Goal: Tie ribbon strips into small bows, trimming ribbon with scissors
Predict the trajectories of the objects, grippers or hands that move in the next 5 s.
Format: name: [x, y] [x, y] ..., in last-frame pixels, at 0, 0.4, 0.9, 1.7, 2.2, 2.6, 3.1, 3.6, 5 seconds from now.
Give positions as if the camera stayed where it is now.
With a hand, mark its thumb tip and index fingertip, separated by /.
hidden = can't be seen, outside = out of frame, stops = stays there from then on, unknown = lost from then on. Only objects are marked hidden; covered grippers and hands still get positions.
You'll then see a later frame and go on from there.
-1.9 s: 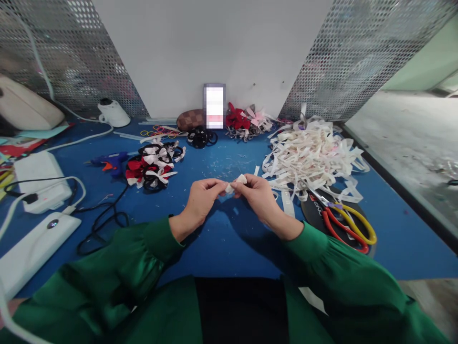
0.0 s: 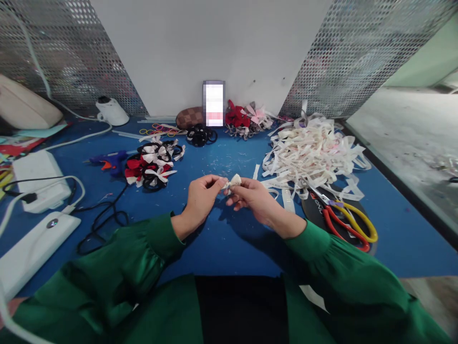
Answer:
left hand: [229, 180]/[229, 184] [233, 182]/[230, 185] [231, 183]/[227, 188] [233, 181]/[229, 189] [231, 183]/[228, 188] [231, 183]/[227, 190] [232, 182]/[223, 193] stops
right hand: [226, 189]/[229, 189] [227, 189]/[231, 185] [233, 188]/[231, 192] [233, 188]/[232, 192] [229, 191]/[232, 192] [229, 190]/[233, 191] [230, 189]/[233, 193] [234, 191]/[233, 195] [230, 193]/[229, 199]

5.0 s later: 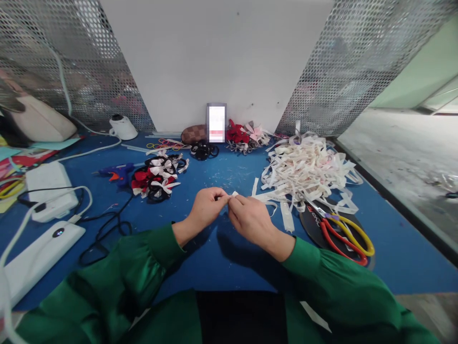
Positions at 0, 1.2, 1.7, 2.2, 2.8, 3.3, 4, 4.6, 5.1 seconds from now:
left hand: [231, 196]/[228, 205] [241, 202]/[234, 206] [239, 199]/[234, 204] [230, 188]/[230, 192] [229, 192]/[230, 195] [235, 191]/[232, 197] [237, 195]/[235, 201] [231, 187]/[229, 195] [230, 190]/[228, 193]
right hand: [232, 204]/[231, 210] [237, 194]/[238, 200] [235, 191]/[235, 197] [240, 186]/[240, 189] [229, 196]/[232, 200] [234, 192]/[235, 195] stops

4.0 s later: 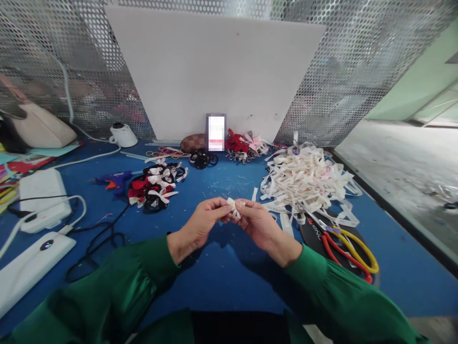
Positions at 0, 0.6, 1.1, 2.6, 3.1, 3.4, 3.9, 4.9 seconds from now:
left hand: [236, 207]/[234, 213] [230, 198]/[228, 206] [228, 201]/[227, 204] [236, 205]/[234, 212] [231, 200]/[229, 207] [232, 204]/[231, 210] [232, 203]/[229, 209] [234, 206]/[229, 214]

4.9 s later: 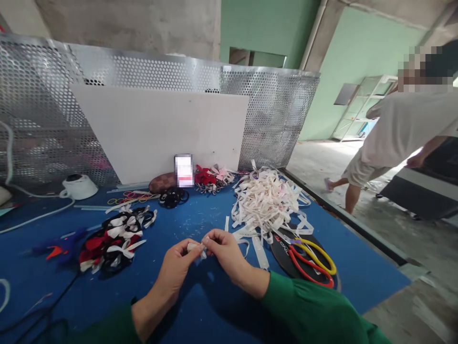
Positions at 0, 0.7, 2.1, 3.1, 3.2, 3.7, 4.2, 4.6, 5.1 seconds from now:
left hand: [205, 244]/[202, 254] [207, 245]/[204, 252] [208, 249]/[208, 256] [202, 241]/[202, 247] [200, 239]/[200, 244] [197, 238]/[197, 239] [202, 240]/[202, 242] [201, 241]/[201, 243] [210, 249]/[208, 255]
right hand: [203, 240]/[204, 245] [204, 241]/[204, 246] [205, 238]/[209, 245] [203, 238]/[206, 245] [204, 234]/[206, 242] [206, 235]/[211, 240] [205, 237]/[210, 242] [208, 231]/[208, 238] [203, 241]/[207, 249]

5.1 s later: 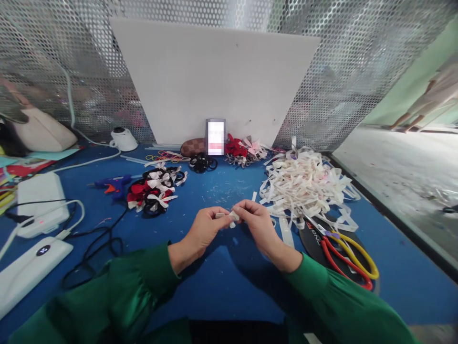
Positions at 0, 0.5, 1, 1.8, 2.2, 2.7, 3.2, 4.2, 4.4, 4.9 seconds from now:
small white ribbon bow: [233, 217] [231, 210] [232, 207] [232, 209] [232, 209] [228, 208] [230, 212] [234, 207] [232, 213] [230, 215]
left hand: [239, 217]/[235, 221] [233, 206]/[233, 213] [231, 208]/[230, 210] [232, 210]/[230, 212] [230, 209]/[229, 212] [231, 209]/[228, 212] [232, 210]/[229, 214] [232, 207]/[230, 209] [231, 204]/[231, 213] [239, 217]/[233, 223]
right hand: [232, 208]/[235, 215] [232, 205]/[234, 210] [227, 211]/[229, 215] [225, 212]/[230, 223] [226, 213]/[231, 223] [230, 210]/[230, 220] [225, 216]/[232, 227] [233, 206]/[233, 212] [236, 203]/[236, 209] [232, 211]/[232, 214]

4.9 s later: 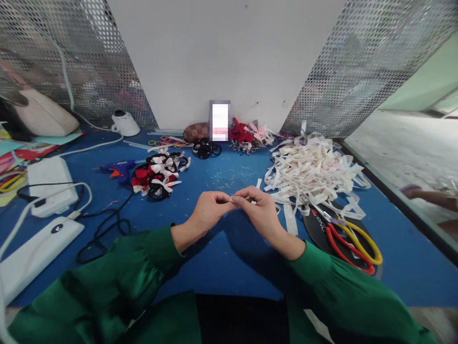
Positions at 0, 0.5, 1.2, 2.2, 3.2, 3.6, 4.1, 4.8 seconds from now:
small white ribbon bow: [233, 200] [238, 199] [234, 202] [232, 194] [237, 192] [240, 189] [235, 192] [231, 199]
left hand: [242, 201]/[236, 208] [241, 202]/[235, 206] [242, 203]/[234, 209] [234, 188]/[231, 194] [230, 185]/[229, 194] [224, 179]/[223, 193] [234, 191]/[231, 198] [238, 199]/[230, 207]
right hand: [235, 196]/[235, 199] [240, 189]/[239, 193] [237, 195]/[240, 200] [238, 190]/[238, 194] [240, 190]/[243, 195] [242, 187]/[247, 195] [241, 187]/[241, 194] [236, 192]/[238, 198]

